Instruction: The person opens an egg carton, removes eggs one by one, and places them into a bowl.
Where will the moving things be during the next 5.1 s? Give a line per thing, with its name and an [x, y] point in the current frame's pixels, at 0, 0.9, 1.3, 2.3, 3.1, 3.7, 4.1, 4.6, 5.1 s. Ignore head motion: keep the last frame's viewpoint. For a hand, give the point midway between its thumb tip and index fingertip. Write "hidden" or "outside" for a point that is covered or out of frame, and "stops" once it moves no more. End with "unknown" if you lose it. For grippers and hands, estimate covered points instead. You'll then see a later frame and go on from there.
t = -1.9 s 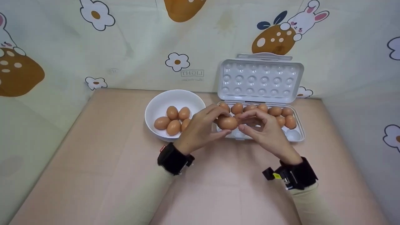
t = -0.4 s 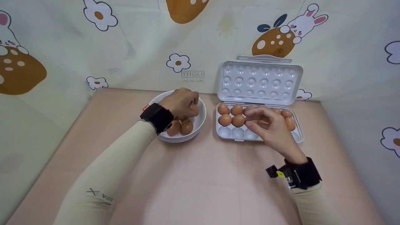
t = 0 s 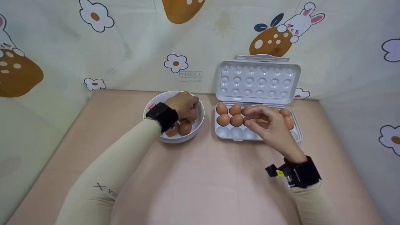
brown egg: [223, 120] [223, 120] [223, 120] [223, 120] [221, 118] [225, 110] [223, 112] [221, 116] [219, 119]
left hand: [190, 116] [192, 117] [194, 114] [206, 116] [206, 120] [207, 116] [210, 114] [214, 116] [217, 121]
right hand: [243, 121] [242, 121] [241, 121] [220, 119] [217, 124] [222, 112] [221, 112] [221, 117] [220, 120]

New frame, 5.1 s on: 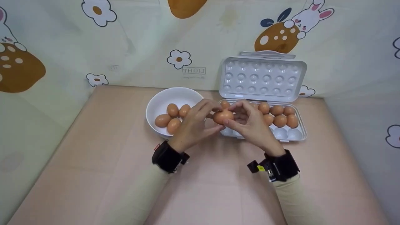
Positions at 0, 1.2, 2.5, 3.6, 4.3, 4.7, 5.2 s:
brown egg: [223, 117] [194, 113] hidden hidden [172, 126] stops
left hand: [221, 119] [194, 115] [180, 129] [203, 117] [218, 118] stops
right hand: [224, 118] [238, 108] [238, 111] [238, 114] [235, 120] stops

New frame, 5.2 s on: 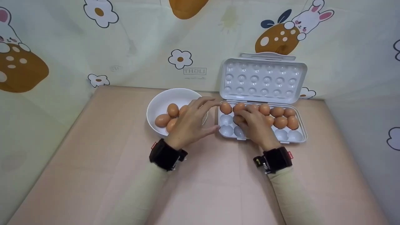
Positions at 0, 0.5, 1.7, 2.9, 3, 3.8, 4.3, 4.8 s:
brown egg: [239, 119] [237, 110] [220, 116] [186, 108] [185, 108] [181, 115] stops
left hand: [218, 117] [219, 114] [222, 118] [188, 110] [186, 111] [180, 118] [183, 121] [182, 121]
right hand: [234, 121] [234, 111] [222, 117] [248, 102] [249, 102] [248, 102] [248, 104] [249, 108]

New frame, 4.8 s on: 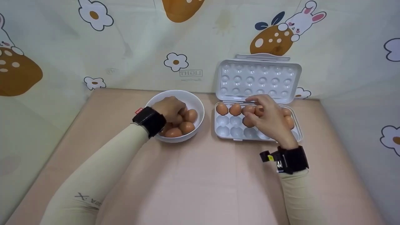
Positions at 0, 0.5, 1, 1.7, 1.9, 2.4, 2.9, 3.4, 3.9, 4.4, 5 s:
brown egg: [249, 121] [249, 121] [249, 121] [248, 121] [248, 120] [241, 111] [227, 113] [220, 117] [215, 115] [196, 107] [192, 111]
left hand: [179, 122] [197, 112] [217, 123] [221, 127] [220, 127] [218, 120] [219, 116] [222, 118] [217, 116] [196, 109] [192, 114]
right hand: [244, 109] [245, 117] [245, 122] [246, 125] [246, 125] [238, 114] [226, 114] [219, 117] [223, 114] [241, 105] [245, 104]

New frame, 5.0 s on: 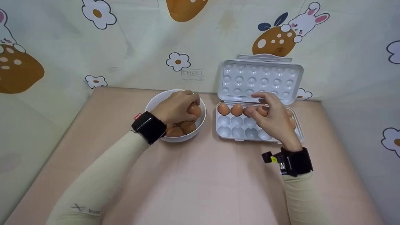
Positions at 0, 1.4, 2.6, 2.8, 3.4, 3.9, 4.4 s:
brown egg: [263, 122] [263, 122] [263, 122] [263, 122] [262, 122] [262, 122] [258, 116]
left hand: [194, 114] [195, 120] [226, 124] [227, 127] [227, 129] [226, 128] [224, 123]
right hand: [247, 105] [252, 107] [257, 117] [257, 120] [259, 126] [259, 125] [252, 117]

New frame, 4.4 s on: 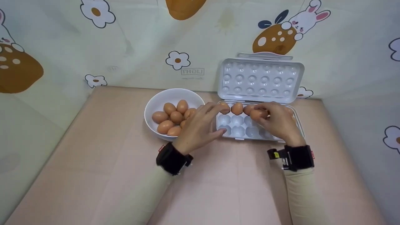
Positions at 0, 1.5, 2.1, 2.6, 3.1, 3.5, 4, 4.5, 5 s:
brown egg: [259, 114] [224, 119] [211, 109] [190, 98] [188, 98] [189, 102] stops
left hand: [225, 121] [225, 120] [210, 111] [191, 100] [187, 99] [188, 102] [190, 103] [191, 101] [203, 100]
right hand: [253, 116] [224, 120] [235, 112] [247, 106] [251, 106] [251, 106] [251, 107] [254, 106] [266, 107]

